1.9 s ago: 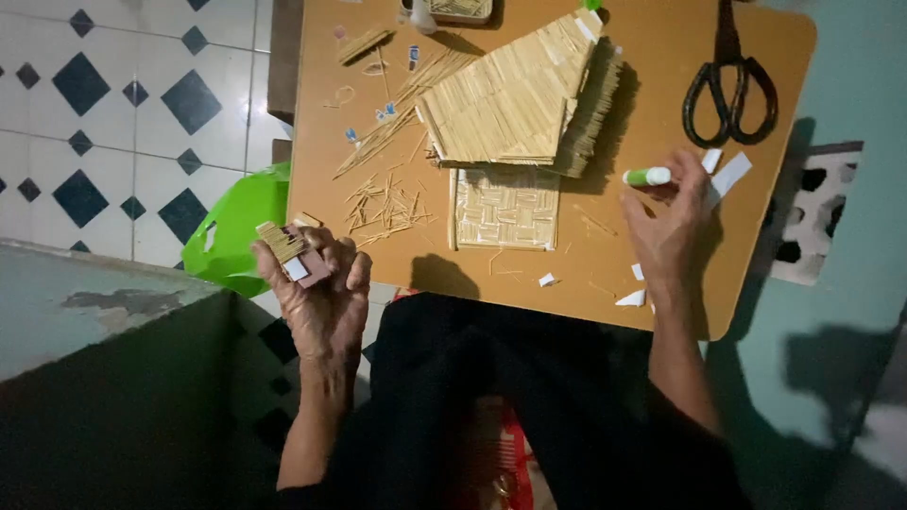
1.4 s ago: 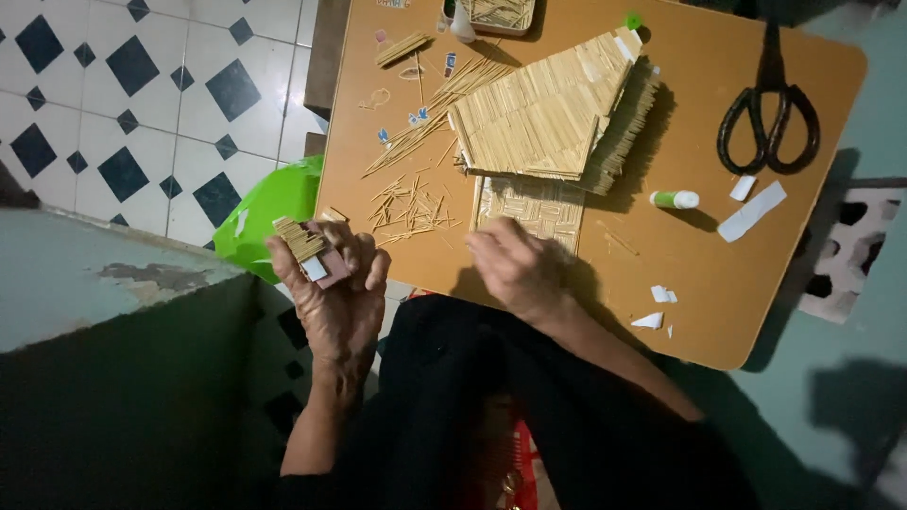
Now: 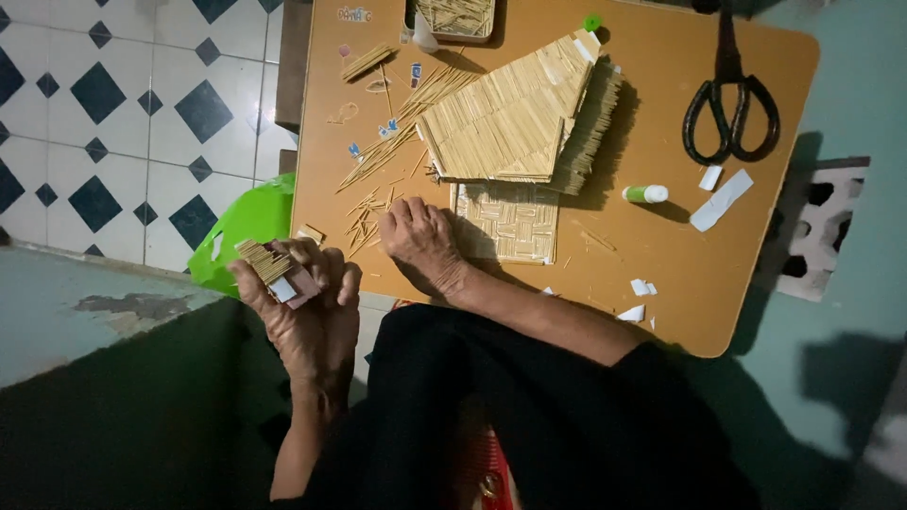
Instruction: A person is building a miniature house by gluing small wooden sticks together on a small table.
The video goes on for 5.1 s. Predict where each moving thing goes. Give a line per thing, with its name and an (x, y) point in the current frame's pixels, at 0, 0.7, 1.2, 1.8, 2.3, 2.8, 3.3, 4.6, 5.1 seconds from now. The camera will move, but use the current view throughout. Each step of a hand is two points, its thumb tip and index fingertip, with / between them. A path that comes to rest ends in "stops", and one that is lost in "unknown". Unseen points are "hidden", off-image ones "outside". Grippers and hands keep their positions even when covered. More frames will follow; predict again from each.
pink card with glued sticks: (279, 273) (282, 268) (292, 268) (301, 267) (313, 265) (315, 264) (308, 265) (279, 277) (285, 274)
left hand: (221, 273)/(293, 258) (228, 267)/(292, 256) (240, 265)/(299, 251) (251, 263)/(308, 253) (261, 261)/(321, 253) (262, 257)/(329, 255) (253, 259)/(321, 248) (222, 276)/(293, 263) (229, 275)/(299, 264)
right hand: (394, 215)/(399, 225) (387, 214)/(390, 219) (387, 215)/(389, 219) (383, 233)/(381, 226) (381, 237)/(384, 231) (390, 232)/(392, 231) (411, 236)/(403, 223) (391, 214)/(386, 211) (383, 230)/(386, 238)

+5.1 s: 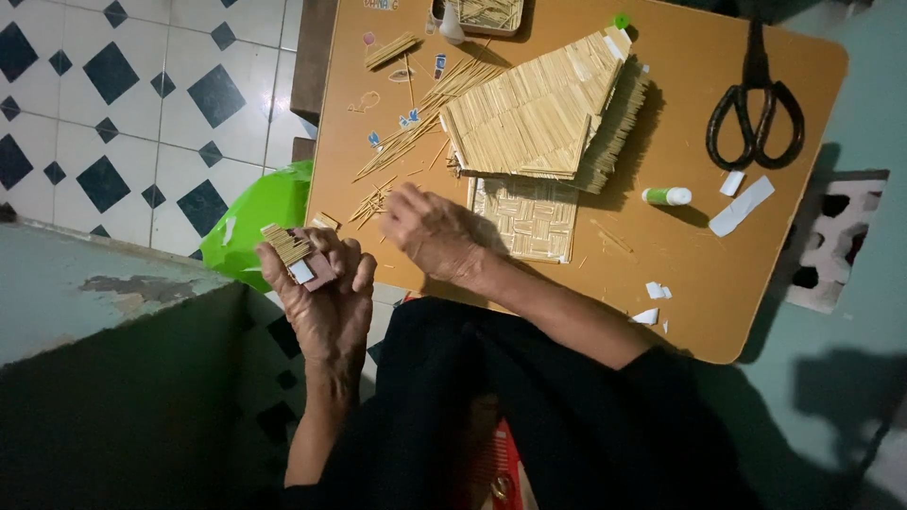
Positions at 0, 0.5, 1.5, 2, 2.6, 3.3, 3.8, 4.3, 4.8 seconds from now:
pink card with glued sticks: (299, 256) (298, 258) (331, 237) (350, 226) (364, 222) (381, 237) (379, 244) (362, 225) (417, 249)
short thin wooden stick: hidden hidden (417, 230) (430, 237) (440, 240) (437, 235) (430, 235) (448, 239) (480, 255)
left hand: (245, 255)/(314, 246) (245, 256)/(311, 246) (281, 228)/(353, 225) (305, 209)/(372, 216) (318, 207)/(385, 213) (328, 227)/(403, 233) (326, 235)/(393, 228) (320, 206)/(383, 213) (369, 224)/(435, 242)
right hand: (395, 219)/(397, 227) (393, 205)/(398, 227) (426, 242)/(419, 223) (431, 241)/(436, 228) (455, 251)/(455, 256) (447, 246)/(443, 250) (435, 243)/(434, 247) (450, 241)/(449, 236) (506, 236)/(498, 231)

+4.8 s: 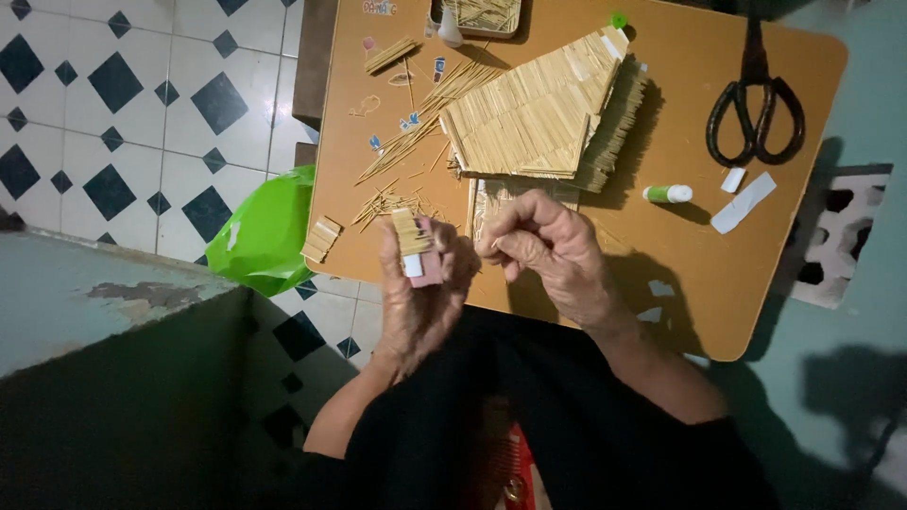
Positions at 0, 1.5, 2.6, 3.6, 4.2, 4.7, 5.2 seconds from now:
pink card with glued sticks: (415, 249) (479, 275) (482, 273) (488, 267) (489, 267) (474, 260) (421, 243)
short thin wooden stick: (478, 255) (478, 296) (482, 282) (484, 279) (485, 279) (495, 284) (508, 275)
left hand: (367, 224)/(433, 242) (436, 248)/(494, 257) (442, 247)/(497, 249) (456, 248)/(508, 251) (455, 247)/(507, 244) (429, 227)/(491, 238) (379, 221)/(440, 240)
right hand: (503, 235)/(496, 231) (486, 289)/(488, 291) (492, 282)/(493, 281) (494, 287)/(481, 278) (495, 293)/(486, 281) (515, 292)/(501, 280) (503, 276)/(508, 267)

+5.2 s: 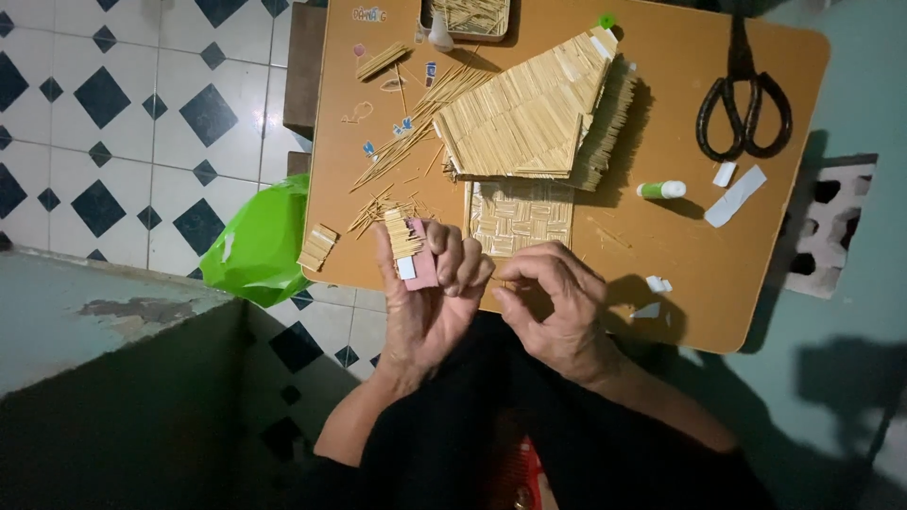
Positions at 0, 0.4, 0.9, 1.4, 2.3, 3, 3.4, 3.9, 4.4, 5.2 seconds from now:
pink card with glued sticks: (411, 251) (394, 246) (405, 251) (432, 259) (433, 253) (449, 264) (465, 271) stops
short thin wooden stick: (499, 279) (491, 273) (497, 273) (495, 270) (483, 267) (500, 285) (469, 293) (468, 282) stops
left hand: (368, 230)/(430, 247) (352, 226)/(412, 238) (366, 230)/(427, 248) (390, 235)/(454, 257) (389, 229)/(448, 251) (400, 237)/(468, 258) (418, 247)/(485, 266) (425, 248)/(487, 263) (427, 247)/(486, 256) (432, 247)/(494, 254)
right hand: (493, 281)/(499, 271) (503, 277)/(512, 273) (505, 273)/(514, 262) (502, 266)/(511, 257) (487, 268)/(488, 263) (517, 271)/(518, 277) (486, 272)/(488, 287) (483, 274)/(474, 281) stops

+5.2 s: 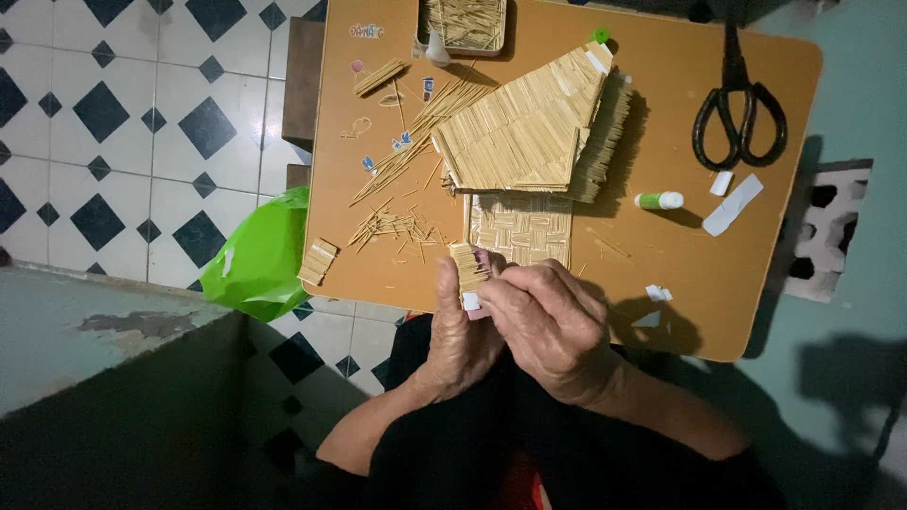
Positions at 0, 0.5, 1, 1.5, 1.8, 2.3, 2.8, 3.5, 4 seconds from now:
right hand: (486, 282)/(480, 289) (498, 284)/(485, 283) (496, 288)/(479, 288) (495, 288)/(481, 290) (493, 290)/(479, 287) (478, 300)/(471, 283) (470, 341)/(466, 284) (470, 331)/(466, 283) (480, 320)/(475, 280)

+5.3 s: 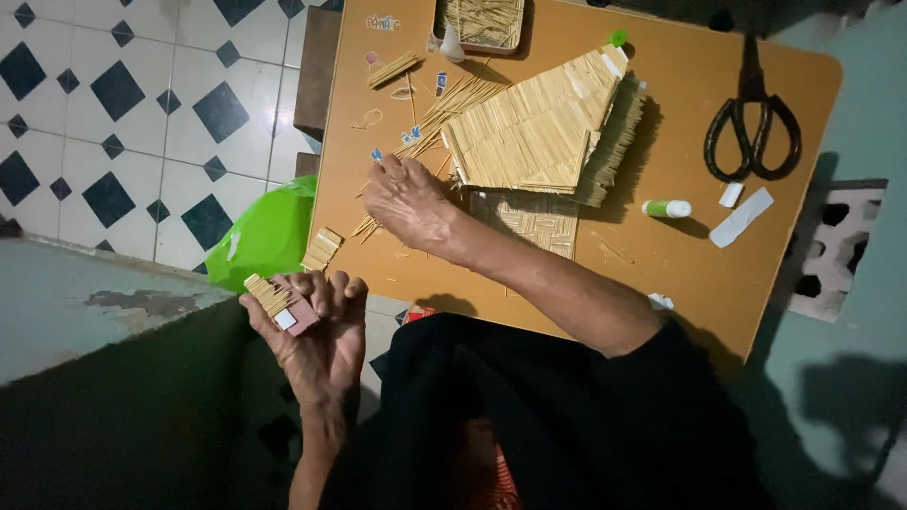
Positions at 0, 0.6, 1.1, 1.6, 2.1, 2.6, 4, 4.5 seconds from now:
pink card with glued sticks: (282, 305) (277, 307) (252, 317) (255, 311) (268, 308) (277, 303) (346, 244) (366, 245)
short thin wooden stick: hidden hidden hidden hidden hidden (361, 196) (437, 268) (445, 261)
left hand: (238, 302)/(299, 289) (232, 300)/(294, 288) (207, 315)/(268, 301) (210, 312)/(274, 295) (220, 302)/(283, 292) (234, 294)/(293, 285) (305, 227)/(362, 230) (322, 233)/(387, 234)
right hand: (393, 193)/(390, 199) (400, 197)/(401, 207) (390, 175)/(384, 182) (390, 199)/(388, 205) (396, 199)/(391, 202) (390, 197)/(387, 207) (453, 273)/(454, 270) (454, 261)/(463, 268)

